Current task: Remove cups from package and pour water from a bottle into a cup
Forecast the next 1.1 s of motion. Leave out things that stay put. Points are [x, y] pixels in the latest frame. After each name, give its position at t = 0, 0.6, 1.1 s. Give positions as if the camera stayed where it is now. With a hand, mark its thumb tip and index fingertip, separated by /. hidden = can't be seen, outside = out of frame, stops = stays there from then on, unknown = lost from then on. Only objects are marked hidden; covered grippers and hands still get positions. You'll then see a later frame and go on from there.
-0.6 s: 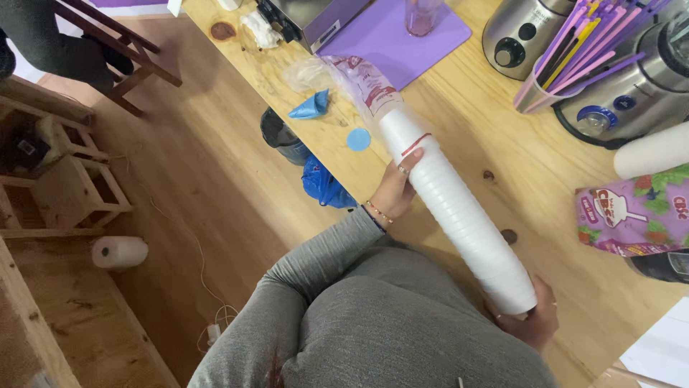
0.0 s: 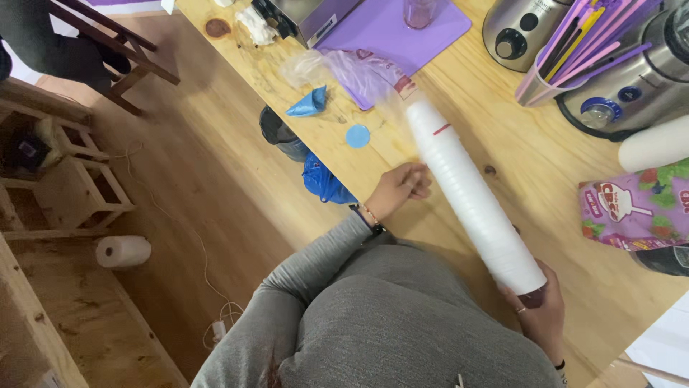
white cup stack in plastic sleeve: [467, 192] [456, 185] [440, 187]
left hand: [417, 177]/[426, 173] [415, 185]/[419, 189] [402, 116]/[406, 120]
right hand: [504, 294]/[531, 265] [483, 287]/[516, 260] [480, 292]/[509, 259]

